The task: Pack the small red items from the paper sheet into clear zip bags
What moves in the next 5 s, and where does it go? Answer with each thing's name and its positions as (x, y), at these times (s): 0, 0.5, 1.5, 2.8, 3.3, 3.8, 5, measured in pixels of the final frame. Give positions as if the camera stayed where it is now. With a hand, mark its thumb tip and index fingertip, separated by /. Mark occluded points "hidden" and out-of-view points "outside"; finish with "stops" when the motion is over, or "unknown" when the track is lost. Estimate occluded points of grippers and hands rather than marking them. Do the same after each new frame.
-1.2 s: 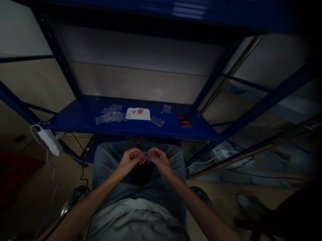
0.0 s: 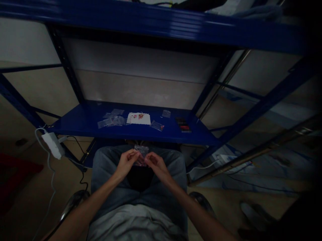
clear zip bag: (141, 155) (143, 164) (144, 175) (158, 124) stops
clear zip bag: hidden hidden hidden hidden (131, 118) (142, 158) (139, 158)
left hand: (141, 154)/(142, 156) (140, 153)/(141, 157) (145, 160)/(144, 165) (136, 160)/(138, 164) (131, 150)/(131, 156) (144, 164)/(143, 165) (138, 162)/(143, 154)
right hand: (146, 158)/(146, 160) (149, 155)/(147, 159) (145, 159)/(147, 163) (134, 121)/(130, 120) (136, 120)/(135, 121) (144, 158)/(144, 159) (145, 165)/(137, 162)

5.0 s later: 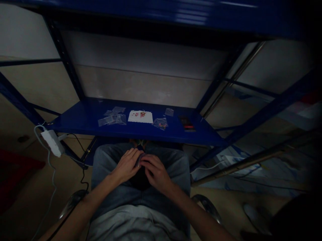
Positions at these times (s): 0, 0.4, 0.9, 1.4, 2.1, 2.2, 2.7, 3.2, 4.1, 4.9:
clear zip bag: (140, 159) (138, 156) (135, 152) (133, 149) (129, 146) (129, 145) (130, 146) (132, 148) (131, 146) (128, 148)
small red item: hidden hidden hidden hidden (147, 111) (146, 113) (134, 138) hidden hidden hidden
left hand: (139, 162)/(145, 154) (142, 172)/(147, 167) (136, 167)/(142, 164) (140, 149)/(141, 147) (138, 142)/(137, 145) (138, 143)/(137, 144) (137, 145)/(137, 144) (139, 148)/(140, 147) (137, 144)/(139, 142) (136, 148)/(136, 145)
right hand: (147, 167)/(139, 164) (142, 178)/(136, 174) (141, 177)/(133, 170) (152, 112)/(150, 112) (147, 112)/(147, 113) (148, 112)/(147, 113) (135, 133)/(135, 134) (135, 144)/(134, 147) (134, 113)/(134, 114) (130, 145)/(127, 145)

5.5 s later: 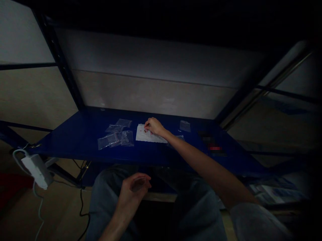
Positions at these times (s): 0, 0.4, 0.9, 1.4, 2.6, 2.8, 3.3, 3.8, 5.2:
clear zip bag: (138, 185) (137, 184) (137, 185) (139, 189) (139, 189) (141, 193) (156, 226) (166, 240) (164, 227)
small red item: hidden hidden hidden hidden (142, 129) (143, 162) (158, 223) hidden hidden
left hand: (150, 181)/(151, 179) (150, 182)/(149, 179) (148, 184)/(147, 180) (151, 185)/(149, 180) (152, 182)/(148, 180) (154, 193)/(152, 187) (169, 237)/(168, 230) outside/(175, 226) (158, 205)/(159, 215)
right hand: (146, 127)/(145, 128) (146, 127)/(144, 128) (147, 128)/(145, 129) (138, 165)/(137, 165) (142, 131)/(143, 131) (142, 157)/(143, 158) (160, 222)/(161, 220) (172, 215)/(167, 218) (178, 211)/(172, 225)

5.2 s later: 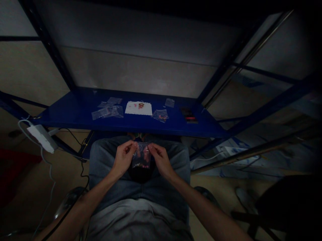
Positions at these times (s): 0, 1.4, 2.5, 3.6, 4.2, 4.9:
clear zip bag: (142, 156) (143, 158) (138, 146) (162, 113) stops
clear zip bag: (118, 111) (118, 111) (118, 111) (117, 110) (141, 155) hidden
left hand: (137, 143)/(139, 150) (140, 146)/(141, 152) (140, 149)/(143, 146) (140, 159)/(141, 158) (137, 152)/(144, 136) (141, 167)/(148, 163)
right hand: (150, 144)/(147, 154) (148, 147)/(147, 154) (142, 137)/(142, 140) (119, 113)/(120, 113) (141, 153)/(145, 151) (139, 173)/(134, 168)

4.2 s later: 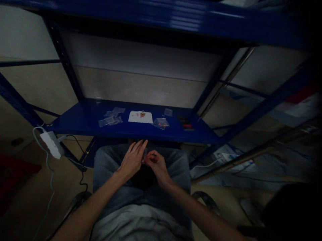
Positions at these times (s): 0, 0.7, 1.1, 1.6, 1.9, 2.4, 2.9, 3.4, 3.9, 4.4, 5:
clear zip bag: (144, 159) hidden hidden hidden (126, 137) (126, 137) (122, 136) (125, 138) (125, 134) (127, 138) (128, 139)
left hand: (141, 156)/(147, 141) (145, 171)/(151, 167) (140, 163)/(147, 159) (136, 147)/(138, 148) (128, 139)/(129, 140) (128, 138)/(130, 140) (129, 138)/(130, 137) (134, 140)/(134, 139) (136, 137)/(134, 140) (137, 140)/(135, 141) (139, 141)/(137, 143)
right hand: (145, 156)/(148, 155) (142, 177)/(137, 172) (144, 173)/(137, 166) (142, 115)/(138, 112) (134, 113)/(134, 114) (134, 115)/(133, 115) (128, 117)/(127, 118) (131, 126)/(131, 127) (138, 114)/(139, 114) (131, 119)/(132, 119) (136, 123)/(136, 125)

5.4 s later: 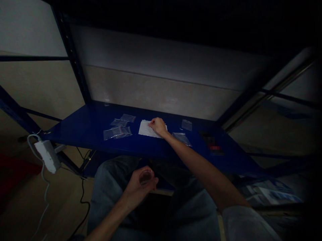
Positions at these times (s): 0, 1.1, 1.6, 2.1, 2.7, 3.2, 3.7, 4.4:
clear zip bag: (146, 178) (142, 189) (133, 170) (133, 166) (137, 172) (139, 173) (149, 204) (159, 213)
small red item: hidden hidden hidden hidden hidden (155, 124) (163, 185) (163, 211)
left hand: (159, 177)/(154, 180) (156, 180)/(153, 179) (135, 157)/(134, 153) (137, 155)/(139, 152) (143, 159)/(145, 163) (148, 165)/(145, 167) (166, 197)/(161, 198) (169, 223)/(165, 208)
right hand: (149, 125)/(150, 125) (147, 162)/(146, 166) (156, 122)/(155, 122) (155, 125)/(155, 126) (156, 126)/(154, 127) (157, 123)/(154, 122) (164, 180)/(161, 179) (166, 209)/(165, 208)

